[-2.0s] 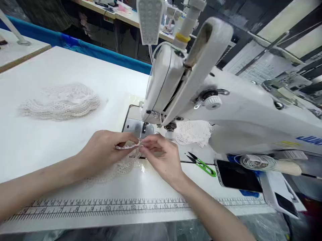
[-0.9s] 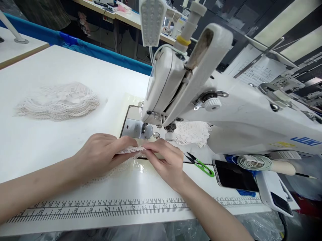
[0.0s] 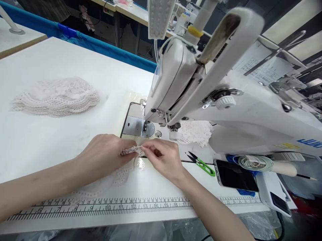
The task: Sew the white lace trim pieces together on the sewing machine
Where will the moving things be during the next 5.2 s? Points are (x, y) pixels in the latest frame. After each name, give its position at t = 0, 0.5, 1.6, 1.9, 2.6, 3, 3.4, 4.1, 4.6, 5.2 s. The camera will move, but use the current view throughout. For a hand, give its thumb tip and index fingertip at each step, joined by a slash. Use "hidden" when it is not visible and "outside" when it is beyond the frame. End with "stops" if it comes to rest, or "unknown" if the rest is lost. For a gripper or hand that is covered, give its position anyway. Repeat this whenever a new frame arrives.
white lace trim piece: (121, 169) (132, 142) (135, 135) (133, 133) (136, 130) (140, 130) (143, 128) (137, 128) (137, 125) (135, 125)
left hand: (134, 146)/(133, 149) (139, 153)/(145, 145) (141, 145)/(147, 134) (142, 144)/(146, 134) (129, 155)/(134, 149) (129, 130)/(135, 136) (146, 131)/(135, 140) (132, 144)/(146, 142) (138, 136)/(143, 135) (133, 146)/(145, 142)
right hand: (143, 145)/(140, 150) (146, 135)/(145, 138) (154, 143)/(147, 137) (155, 142)/(147, 136) (154, 140)/(145, 139) (151, 136)/(145, 139) (148, 131)/(148, 137) (153, 138)/(147, 142) (151, 136)/(145, 137) (145, 144)/(144, 141)

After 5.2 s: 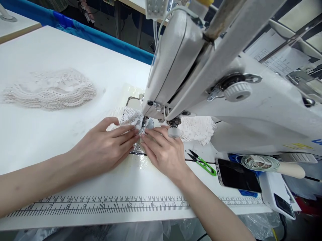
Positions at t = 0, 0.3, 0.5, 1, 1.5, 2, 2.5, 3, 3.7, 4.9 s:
white lace trim piece: (133, 120) (132, 118) (133, 116) (133, 113) (133, 113) (133, 115) (129, 138) (129, 142) (139, 137) (145, 139)
left hand: (130, 142)/(143, 138) (132, 141)/(143, 135) (134, 139)/(143, 133) (135, 139)/(142, 131) (136, 138)/(142, 128) (127, 127)/(136, 121) (127, 128)/(142, 126) (133, 127)/(140, 119) (130, 129)/(140, 131) (129, 140)/(142, 137)
right hand: (143, 141)/(142, 137) (144, 138)/(143, 133) (144, 138)/(143, 132) (145, 136)/(144, 130) (145, 135)/(144, 129) (139, 141)/(134, 138) (138, 146)/(132, 143) (126, 156)/(129, 137) (145, 141)/(146, 143) (153, 134)/(145, 123)

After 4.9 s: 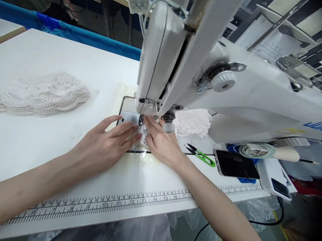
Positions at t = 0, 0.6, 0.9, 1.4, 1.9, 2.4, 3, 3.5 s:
white lace trim piece: (143, 137) (148, 129) (146, 128) (146, 127) (147, 125) (147, 124) stops
left hand: (127, 140)/(140, 135) (131, 141)/(140, 137) (129, 142)/(139, 140) (130, 140)/(140, 138) (131, 136)/(138, 134) (130, 134)/(137, 132) (130, 130)/(137, 127) (130, 128)/(136, 123)
right hand: (150, 132)/(142, 121) (143, 141)/(141, 136) (143, 141)/(142, 140) (142, 140)/(141, 136) (141, 141)/(140, 137) (141, 142)/(139, 136) (151, 138)/(140, 131) (152, 136)/(141, 129)

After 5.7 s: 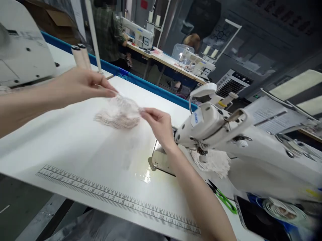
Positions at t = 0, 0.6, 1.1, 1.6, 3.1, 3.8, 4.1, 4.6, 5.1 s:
white lace trim piece: (126, 106) (123, 111) (126, 114) (117, 111) stops
white lace trim piece: hidden hidden hidden (215, 159) (196, 157) (206, 160) (209, 160) (208, 157) (206, 156)
left hand: (122, 93)/(109, 97) (112, 115)/(108, 116) (127, 108)/(127, 104) (136, 133)/(144, 118) (164, 194)/(166, 170) (168, 188)/(176, 160) (167, 186)/(176, 159) (168, 181)/(179, 158) (163, 179)/(175, 155)
right hand: (140, 113)/(138, 113) (134, 119)/(130, 118) (131, 129)/(131, 121) (164, 169)/(172, 149) (202, 163)/(203, 156) (207, 163)/(205, 155) (211, 161)/(208, 152) (218, 160)/(213, 151) (213, 160)/(207, 154)

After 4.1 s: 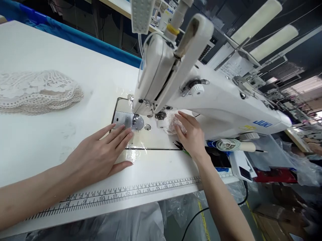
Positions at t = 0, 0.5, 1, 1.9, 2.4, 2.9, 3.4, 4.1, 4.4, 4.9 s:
white lace trim piece: (175, 123) (173, 120) (172, 120) (118, 159) (121, 162) (121, 163) (121, 165) (132, 161) (134, 150) (135, 145)
left hand: (131, 163)/(137, 131) (132, 157)/(141, 129) (129, 156)/(137, 128) (126, 141)/(119, 136) (126, 138)/(121, 142) (121, 143)/(120, 149) (121, 146)/(133, 143) (125, 139)/(126, 137) (125, 135)/(130, 136) (130, 140)/(136, 134)
right hand: (177, 123)/(174, 115) (183, 120)/(179, 114) (179, 122)/(174, 117) (106, 182)/(111, 181) (134, 141)/(133, 145) (138, 148)/(132, 149) (133, 154)/(133, 160) (135, 137)/(130, 139) (135, 129)/(132, 131) (139, 134)/(135, 129)

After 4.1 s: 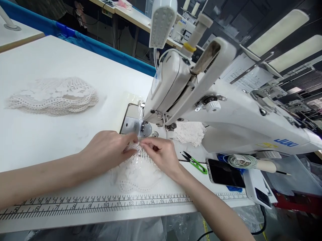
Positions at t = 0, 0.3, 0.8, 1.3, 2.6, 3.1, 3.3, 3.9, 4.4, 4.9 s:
white lace trim piece: (138, 169) (141, 160) (141, 155) (143, 152) (145, 148) (143, 142) (142, 143) (146, 132) (145, 139) (142, 140)
left hand: (133, 144)/(133, 143) (133, 141)/(138, 142) (137, 147)/(143, 140) (138, 143)/(142, 134) (139, 141)/(142, 133) (138, 149)/(134, 146) (132, 156)/(129, 156) (135, 135)/(136, 141) (139, 142)/(129, 152) (126, 151)/(143, 146)
right hand: (143, 143)/(137, 144) (143, 135)/(140, 137) (147, 140)/(143, 135) (147, 138)/(144, 133) (148, 134)/(147, 128) (146, 150)/(146, 146) (145, 161)/(146, 157) (156, 136)/(147, 134) (150, 144)/(143, 144) (149, 150)/(143, 152)

